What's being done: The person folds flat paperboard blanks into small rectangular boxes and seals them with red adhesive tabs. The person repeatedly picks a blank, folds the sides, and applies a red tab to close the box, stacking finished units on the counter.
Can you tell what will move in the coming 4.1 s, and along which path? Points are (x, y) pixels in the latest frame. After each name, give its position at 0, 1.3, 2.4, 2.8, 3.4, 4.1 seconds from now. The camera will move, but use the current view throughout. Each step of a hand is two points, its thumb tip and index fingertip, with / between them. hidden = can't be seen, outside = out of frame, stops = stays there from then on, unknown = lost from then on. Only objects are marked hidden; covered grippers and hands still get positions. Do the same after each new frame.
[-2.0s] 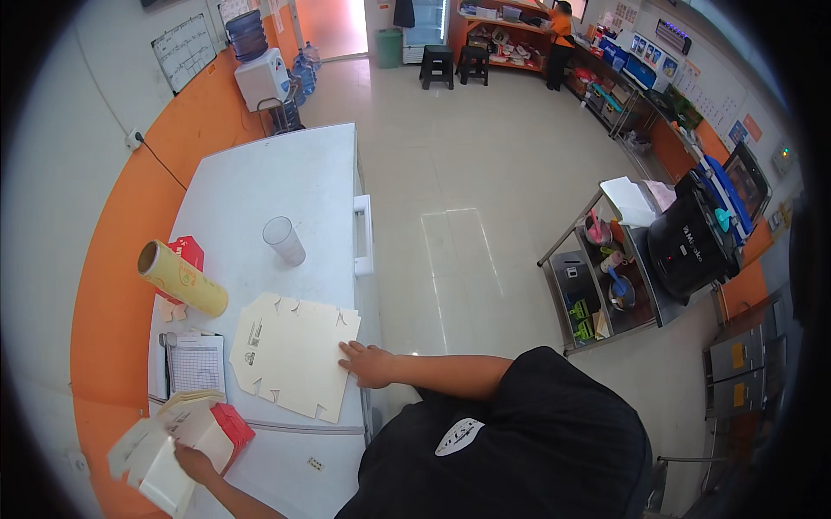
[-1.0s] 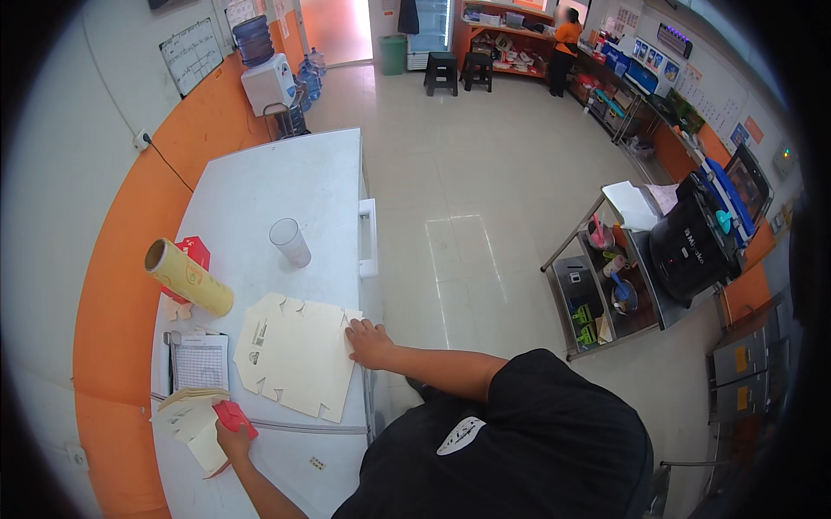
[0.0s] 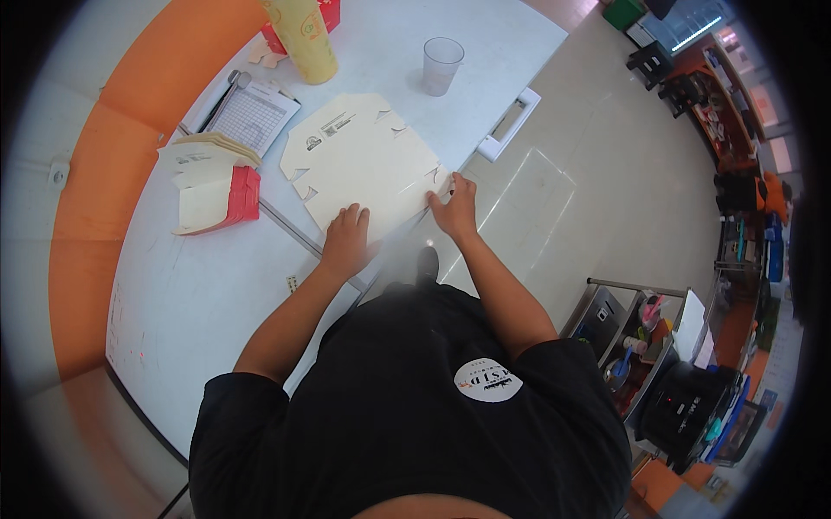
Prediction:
stack of flat paperboard blanks: (364, 169) (369, 186) (362, 175) (364, 179) (356, 170) (352, 198)
left hand: (376, 244)/(364, 211) (339, 234)/(333, 229) (321, 204)/(323, 207) (325, 211)/(331, 218) (353, 231)/(352, 215) (322, 231)/(315, 211)
right hand: (428, 195)/(454, 174) (439, 204)/(433, 198) (423, 179)/(433, 167) (407, 234)/(392, 219) (388, 211)/(388, 209) (390, 182)/(403, 153)

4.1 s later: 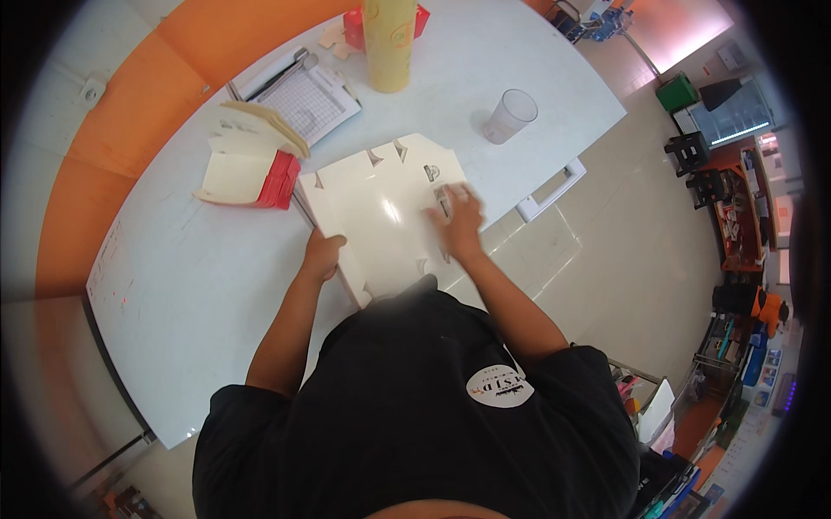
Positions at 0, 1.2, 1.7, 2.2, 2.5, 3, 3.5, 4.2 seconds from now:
stack of flat paperboard blanks: (386, 218) (407, 216) (404, 219) (388, 228) (394, 204) (414, 233) (397, 245) (393, 209)
left hand: (346, 241)/(343, 218) (359, 216)/(365, 198) (369, 234)/(374, 213) (371, 246)/(373, 233) (335, 242)/(334, 213) (356, 238)/(355, 223) (350, 249)/(350, 234) (340, 232)/(342, 214)
right hand: (427, 213)/(448, 189) (457, 199)/(454, 195) (458, 197)/(463, 189) (405, 214)/(412, 190) (474, 180)/(472, 166) (457, 188)/(449, 175) (455, 196)/(453, 156) (443, 225)/(441, 214)

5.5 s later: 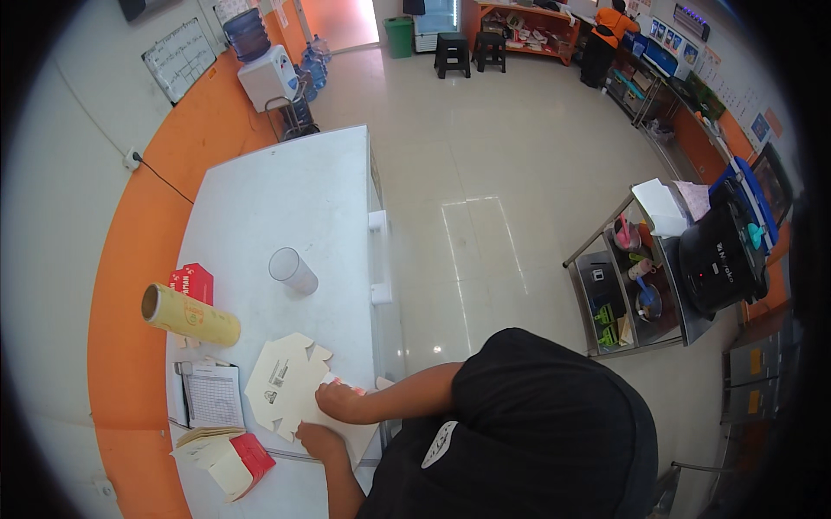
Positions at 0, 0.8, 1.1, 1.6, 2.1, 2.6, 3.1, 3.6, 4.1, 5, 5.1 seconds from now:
stack of flat paperboard blanks: (309, 396) (305, 396) (310, 399) (305, 396) (299, 393) (306, 390) (318, 404) (327, 404) (323, 404) (314, 404) (307, 401)
left hand: (315, 425)/(304, 428) (309, 434)/(301, 429) (334, 443)/(338, 448) (345, 451)/(345, 450) (341, 444)/(338, 448) (342, 445)/(337, 447) (308, 438)/(295, 450) (302, 421)/(298, 431) (301, 417)/(291, 422) (325, 437)/(299, 447) (320, 435)/(295, 443)
right hand: (328, 399)/(329, 394) (368, 379)/(375, 379) (372, 358)/(373, 358) (369, 365)/(375, 363) (359, 388)/(363, 382) (376, 383)/(385, 371) (336, 347)/(345, 328) (338, 357)/(340, 351) (336, 355)/(337, 348) (376, 377)/(367, 354) (367, 371)/(357, 349)

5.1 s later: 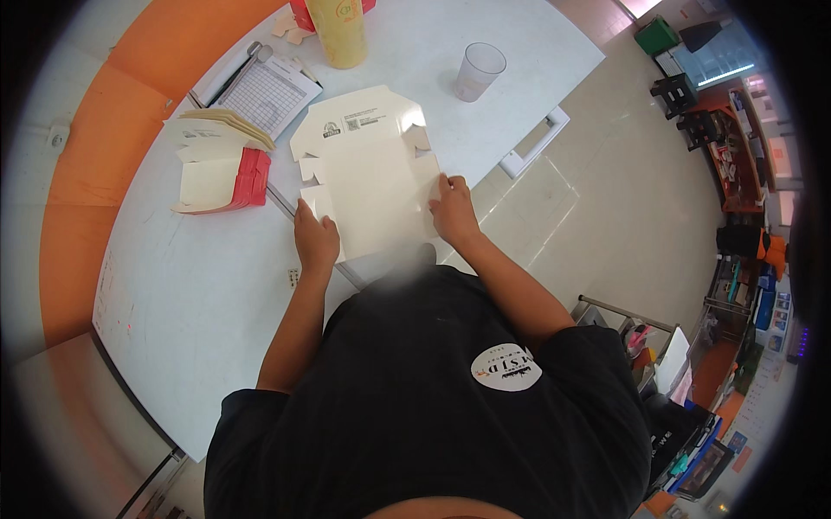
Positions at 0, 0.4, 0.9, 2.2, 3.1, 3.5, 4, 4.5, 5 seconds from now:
stack of flat paperboard blanks: (366, 176) (366, 161) (384, 160) stops
red and cream paperboard box blank: hidden hidden (367, 158) (363, 137) (350, 157) (354, 168) (337, 174) (330, 204) (340, 172)
left hand: (332, 215)/(299, 200) (347, 205)/(319, 180) (379, 189)/(360, 168) (381, 169)/(386, 162) (403, 188)/(399, 186) (391, 206)/(396, 198) (361, 214)/(365, 205) (363, 215)/(360, 205) (369, 242)/(367, 203)
right hand: (433, 205)/(444, 180) (428, 189)/(429, 164) (400, 196)/(405, 173) (408, 203)/(404, 190) (410, 198)/(404, 197) (414, 152)/(409, 139) (375, 177)/(370, 154) (378, 210)/(357, 185) (424, 207)/(402, 122)

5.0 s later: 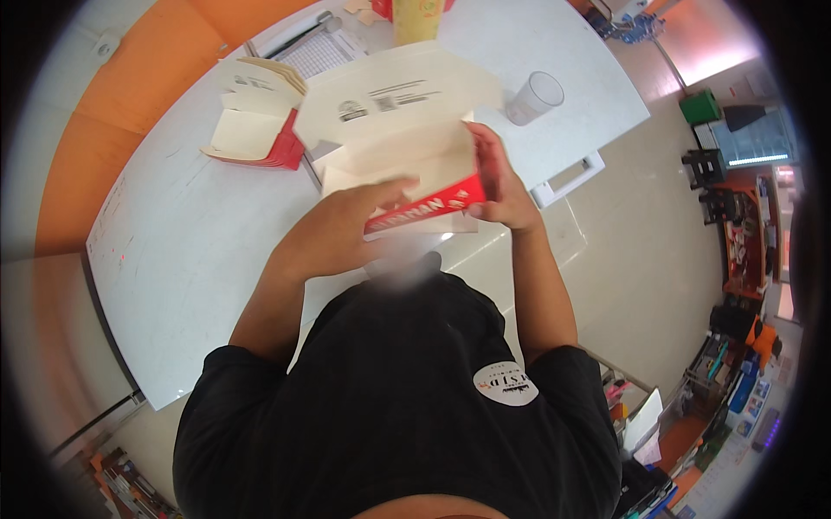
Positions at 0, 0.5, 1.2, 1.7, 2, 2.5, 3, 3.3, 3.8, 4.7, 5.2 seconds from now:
red and cream paperboard box blank: (396, 156) (207, 110) (242, 120) (264, 125) stops
red and cream paperboard box blank: hidden (403, 157) (407, 157) (405, 156) (407, 151) (400, 142) (402, 136) (401, 138) (389, 155) (389, 152) (383, 161)
left hand: (404, 232)/(410, 194) (209, 166)/(219, 152) (302, 149)/(285, 132) (430, 187)/(414, 177) (442, 175)/(440, 176) (436, 171)/(438, 164) (444, 180)/(446, 175) (443, 186)/(446, 183) (431, 205)/(429, 201) (415, 196)/(418, 190) (433, 200)/(428, 190)
right hand: (462, 212)/(461, 127) (452, 198)/(474, 149) (462, 206)/(471, 183) (437, 219)/(440, 192) (469, 215)/(484, 195) (452, 224)/(454, 206) (450, 202)/(452, 191) (450, 190)/(452, 187) (470, 155)/(465, 156) (429, 182)/(433, 177) (430, 208)/(419, 201)

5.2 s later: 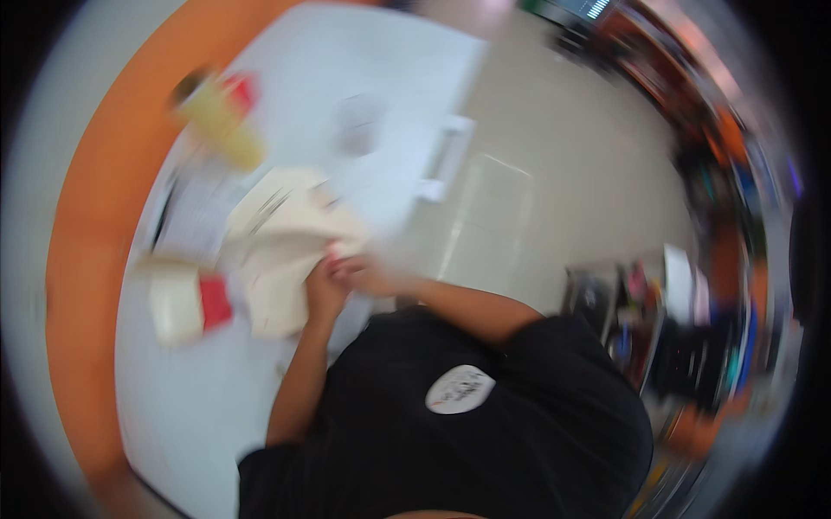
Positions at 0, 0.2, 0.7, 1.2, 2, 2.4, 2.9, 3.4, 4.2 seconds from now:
red and cream paperboard box blank: (286, 266) (279, 294) (129, 329) (185, 294) stops
red and cream paperboard box blank: hidden (311, 234) (311, 234) (311, 234) (311, 237) (305, 238) (289, 234) (287, 234) (290, 252)
left hand: (346, 265)/(338, 259) (338, 278)/(338, 281) (175, 298)/(173, 293) (230, 283)/(205, 279) (330, 295)/(288, 286) (337, 236)/(336, 236) (329, 237)/(334, 231) (334, 240)/(339, 234) (345, 276)/(341, 264)
right hand: (348, 273)/(338, 273) (377, 253)/(371, 251) (374, 256)/(369, 250) (381, 250)/(385, 223) (361, 246)/(359, 229) (358, 250)/(353, 242) (364, 265)/(358, 254) (357, 256)/(347, 248) (337, 223)/(336, 221)

